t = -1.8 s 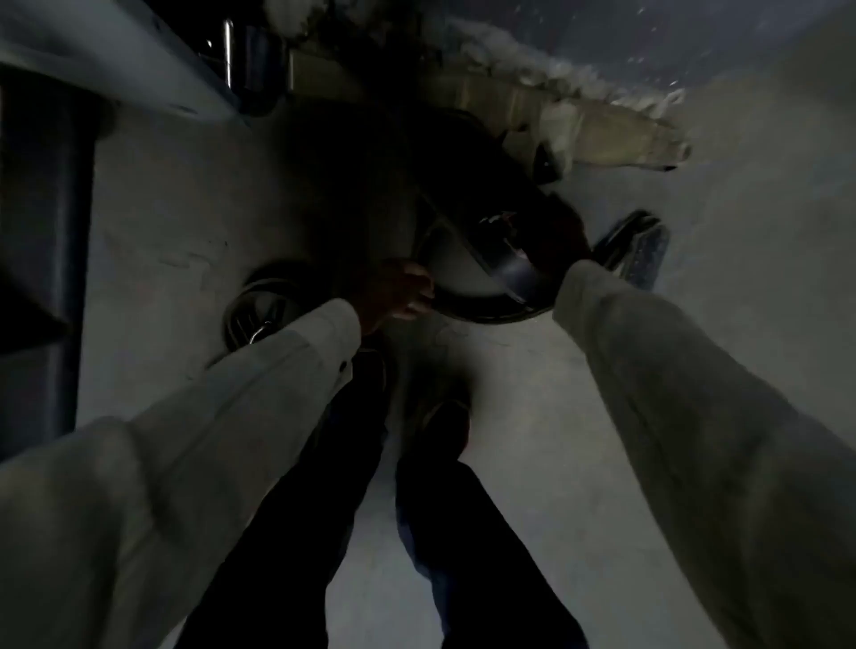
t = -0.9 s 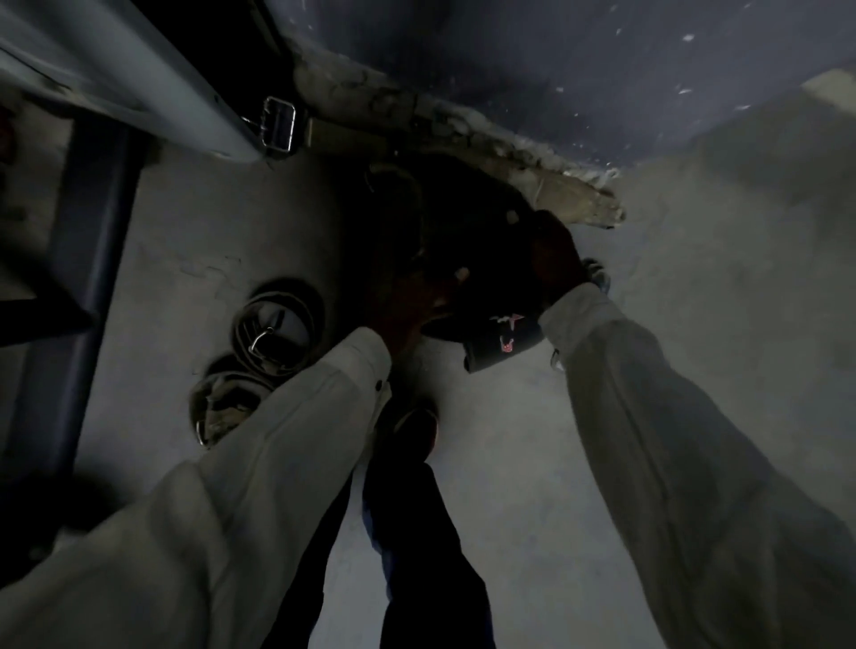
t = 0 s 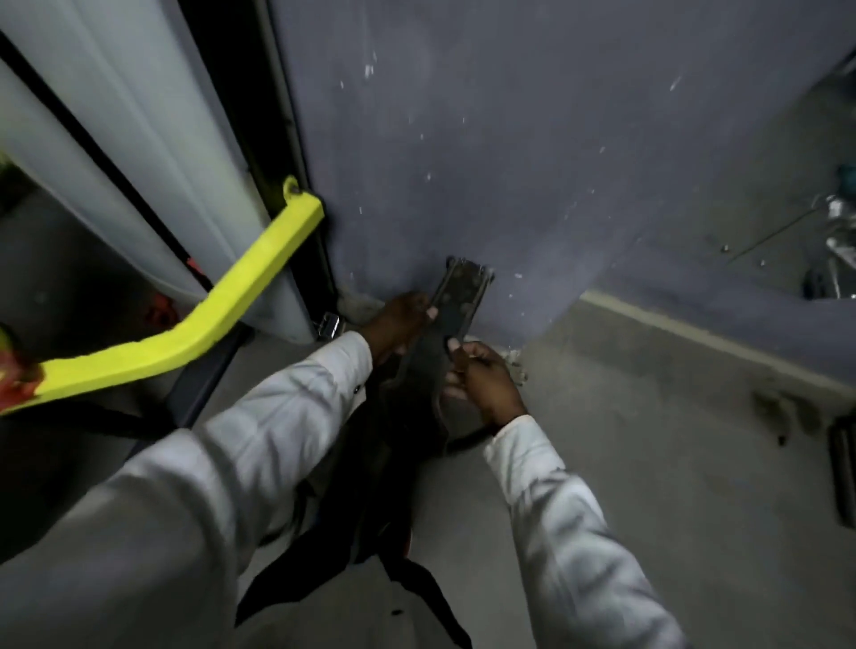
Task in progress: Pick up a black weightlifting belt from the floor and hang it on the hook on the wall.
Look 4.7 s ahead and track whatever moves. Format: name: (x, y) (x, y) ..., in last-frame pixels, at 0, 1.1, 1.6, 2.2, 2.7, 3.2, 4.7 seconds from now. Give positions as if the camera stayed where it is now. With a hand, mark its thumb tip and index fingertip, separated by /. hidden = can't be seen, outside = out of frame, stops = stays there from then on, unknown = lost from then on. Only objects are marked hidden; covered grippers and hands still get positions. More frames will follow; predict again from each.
black weightlifting belt with red logo: (408, 435) (430, 226) (510, 66) outside outside outside outside

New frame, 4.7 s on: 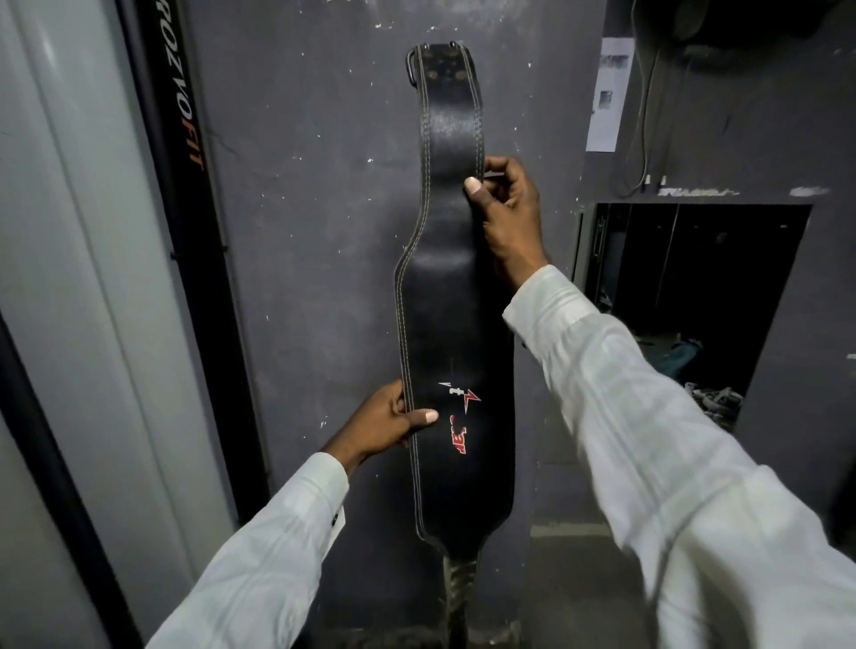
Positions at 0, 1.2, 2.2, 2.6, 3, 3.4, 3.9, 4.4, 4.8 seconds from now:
black weightlifting belt with red logo: (457, 391) (488, 508) (458, 322) (458, 270) (464, 259) (468, 263) (471, 264) (479, 267) (479, 267)
left hand: (435, 417)/(436, 397) (467, 213)/(467, 216) (469, 151)/(448, 108) (468, 48)/(440, 5) (478, 3)/outside (474, 67)/(478, 41) (462, 193)/(460, 169) (467, 218)/(457, 211) (465, 253)/(459, 240)
right hand: (471, 188)/(475, 172) (494, 270)/(497, 268) (483, 142)/(490, 111) (487, 43)/outside outside (489, 55)/(494, 47) (482, 188)/(483, 186) (488, 215)/(496, 211) (488, 242)/(494, 233)

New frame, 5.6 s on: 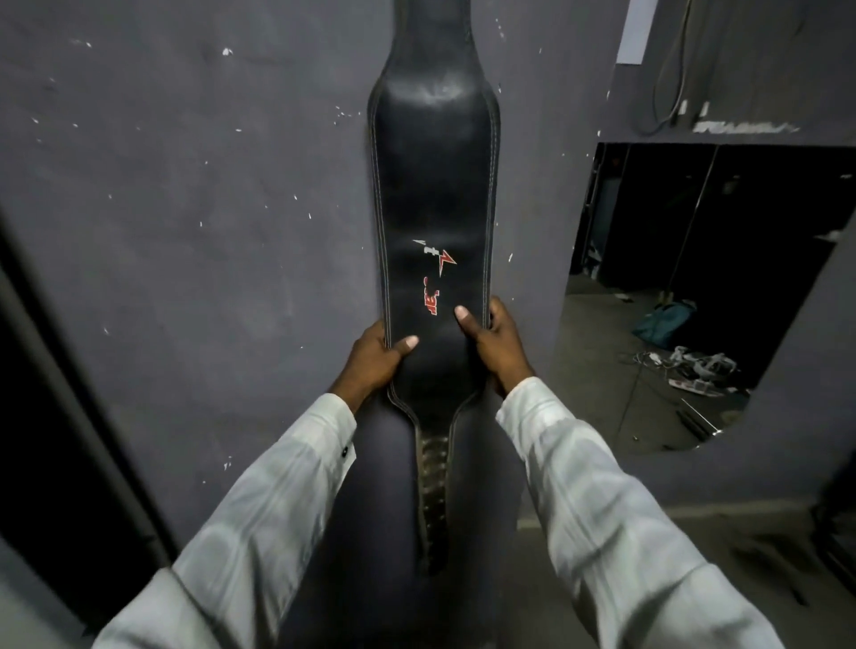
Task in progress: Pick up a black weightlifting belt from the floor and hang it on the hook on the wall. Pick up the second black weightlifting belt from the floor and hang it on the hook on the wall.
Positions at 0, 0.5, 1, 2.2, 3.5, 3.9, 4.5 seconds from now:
black weightlifting belt with red logo: (435, 252) (438, 249) (403, 346) hidden (430, 290) stops
left hand: (417, 342)/(408, 322) (418, 367)/(412, 355) (386, 482)/(391, 480) outside outside (400, 576)/(407, 534) (302, 247)/(319, 264)
right hand: (456, 314)/(463, 304) (452, 360)/(455, 347) (438, 477)/(442, 491) outside outside (431, 564)/(418, 521) (346, 414)/(364, 443)

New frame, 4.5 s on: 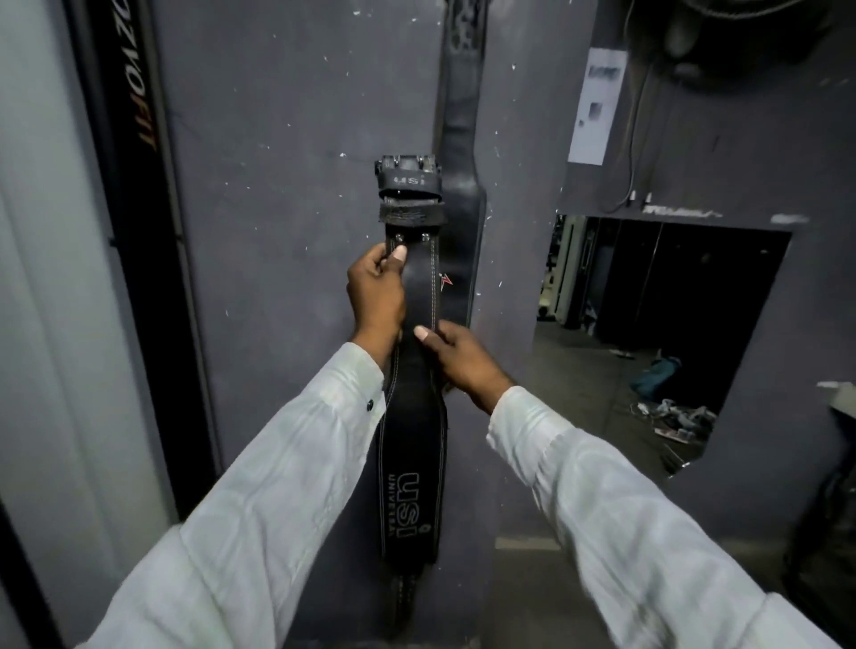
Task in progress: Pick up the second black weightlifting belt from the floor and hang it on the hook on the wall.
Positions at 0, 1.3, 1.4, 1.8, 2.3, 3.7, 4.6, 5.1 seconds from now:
black USI weightlifting belt: (412, 475) (384, 467) (371, 466) (365, 484) (403, 479) (447, 461) (449, 530) (482, 522)
left hand: (404, 250)/(409, 258) (396, 216)/(398, 207) (399, 211)/(401, 204) (414, 222)/(424, 232) (432, 343)/(427, 354) (447, 438)/(446, 412) (437, 242)/(441, 234) (480, 258)/(475, 235)
right hand: (414, 325)/(419, 343) (405, 437)/(409, 401) (403, 448)/(397, 434) (426, 264)/(432, 241) (444, 243)/(454, 230) (486, 221)/(487, 209) (460, 290)/(457, 288) (514, 245)/(517, 223)

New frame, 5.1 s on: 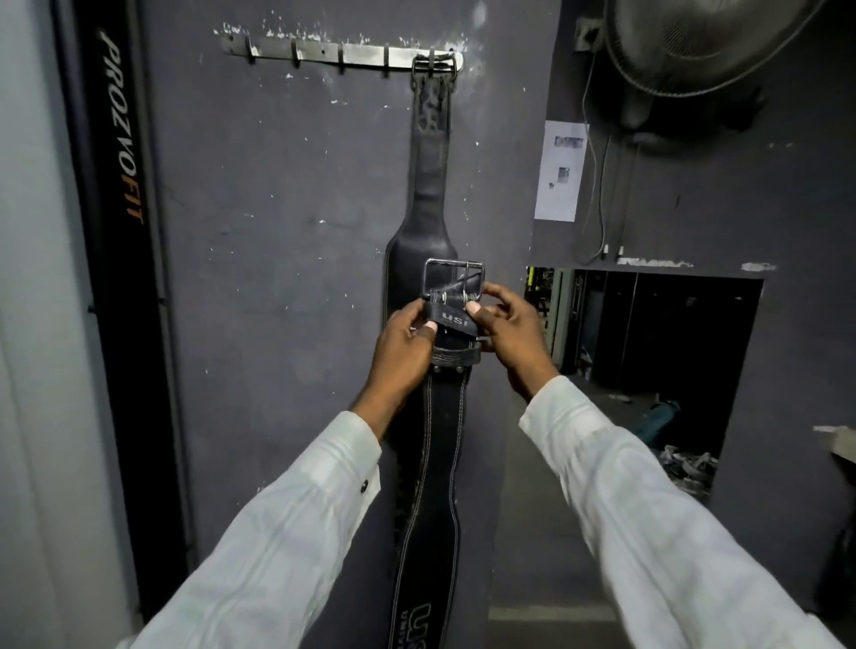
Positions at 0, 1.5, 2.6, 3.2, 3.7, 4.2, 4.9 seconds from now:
black USI weightlifting belt: (425, 602) (362, 314) (368, 317) (370, 326) (381, 326) (389, 329) (391, 330)
left hand: (437, 321)/(435, 298) (375, 98)/(362, 68) (373, 190)/(365, 158) (366, 297)/(362, 278) (366, 343)/(367, 326) (368, 382)/(372, 369) (360, 417)/(350, 432)
right hand: (471, 308)/(474, 287) (391, 93)/(395, 81) (381, 193)/(388, 181) (373, 291)/(386, 279) (373, 346)/(383, 332) (376, 372)/(386, 357) (382, 443)/(389, 454)

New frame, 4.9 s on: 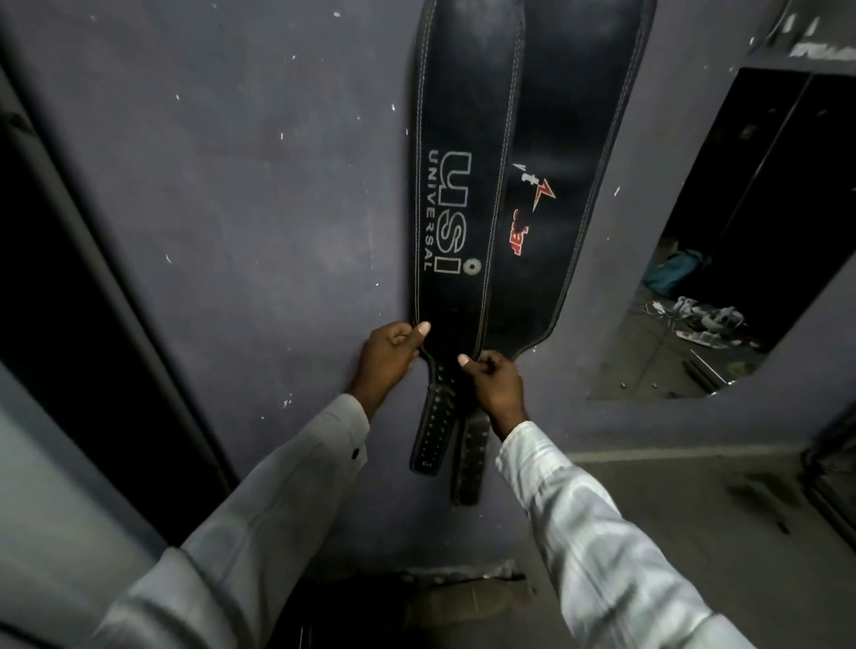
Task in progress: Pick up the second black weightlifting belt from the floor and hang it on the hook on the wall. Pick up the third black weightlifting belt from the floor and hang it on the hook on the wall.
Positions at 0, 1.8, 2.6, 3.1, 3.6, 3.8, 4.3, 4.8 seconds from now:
black USI weightlifting belt with tan lining: (455, 602) (455, 602) (425, 615) outside outside outside outside outside
left hand: (427, 327)/(414, 349) outside outside outside outside outside outside (445, 542)/(433, 474)
right hand: (456, 358)/(470, 375) outside outside/(418, 621) outside outside outside outside (476, 472)/(461, 442)

